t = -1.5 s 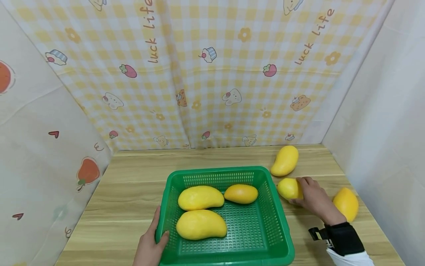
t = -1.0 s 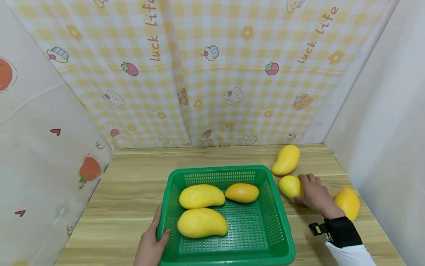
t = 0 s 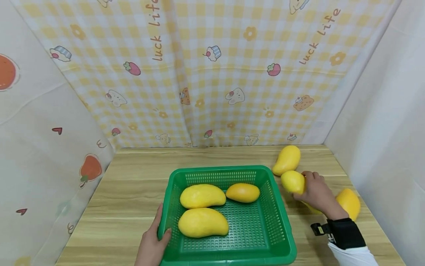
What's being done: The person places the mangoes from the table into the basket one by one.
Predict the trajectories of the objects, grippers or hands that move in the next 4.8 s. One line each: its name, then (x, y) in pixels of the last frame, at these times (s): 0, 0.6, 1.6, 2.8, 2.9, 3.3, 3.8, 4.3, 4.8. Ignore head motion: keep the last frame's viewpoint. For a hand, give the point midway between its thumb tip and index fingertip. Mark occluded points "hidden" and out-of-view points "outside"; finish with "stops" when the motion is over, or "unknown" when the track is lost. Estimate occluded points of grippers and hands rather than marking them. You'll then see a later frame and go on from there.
large yellow mango: (297, 185) (289, 178) (248, 192) (237, 208) (237, 210) (236, 212) stops
right hand: (297, 186) (289, 178) (246, 191) (234, 208) (234, 209) (233, 213) stops

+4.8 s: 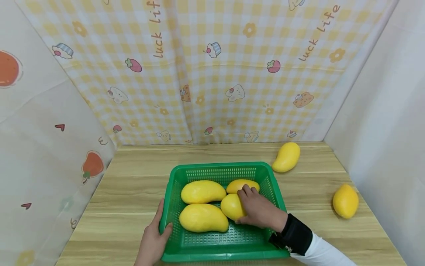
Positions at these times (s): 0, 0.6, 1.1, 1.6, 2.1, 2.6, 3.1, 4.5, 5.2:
right hand: (234, 210) (234, 210) (238, 206) (244, 209) (246, 218) (242, 211) (263, 188) (345, 193) (343, 195)

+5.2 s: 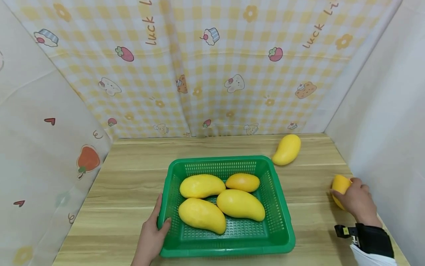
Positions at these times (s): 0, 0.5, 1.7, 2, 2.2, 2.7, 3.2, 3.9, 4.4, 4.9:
small orange-yellow mango: (343, 191) (340, 191) (320, 177) (310, 178) (303, 179) (282, 186) (262, 195) (244, 213) (245, 225) (249, 230)
right hand: (344, 189) (343, 192) (320, 180) (309, 179) (302, 180) (282, 186) (261, 195) (243, 214) (243, 226) (247, 231)

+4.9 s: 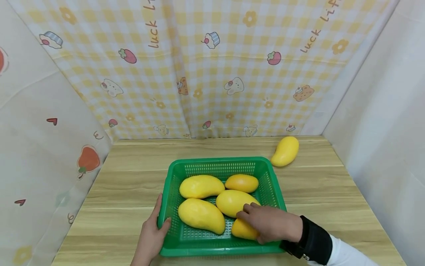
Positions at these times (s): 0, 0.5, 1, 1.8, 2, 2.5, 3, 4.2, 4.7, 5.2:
right hand: (246, 231) (243, 231) (245, 223) (261, 175) (266, 168) (284, 155) (292, 150) (284, 146) stops

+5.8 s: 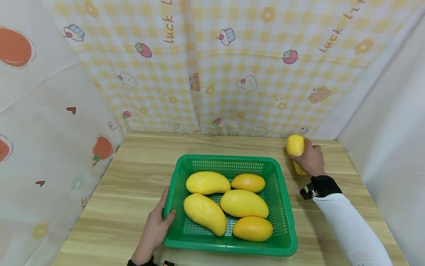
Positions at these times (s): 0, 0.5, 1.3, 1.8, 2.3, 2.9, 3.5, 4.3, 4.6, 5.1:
large yellow mango: (297, 153) (295, 148) (263, 162) (247, 171) (221, 192) (205, 208) (200, 215) (196, 224) stops
right hand: (298, 147) (296, 142) (261, 158) (245, 169) (217, 190) (201, 206) (193, 216) (190, 224) (189, 225) (190, 220)

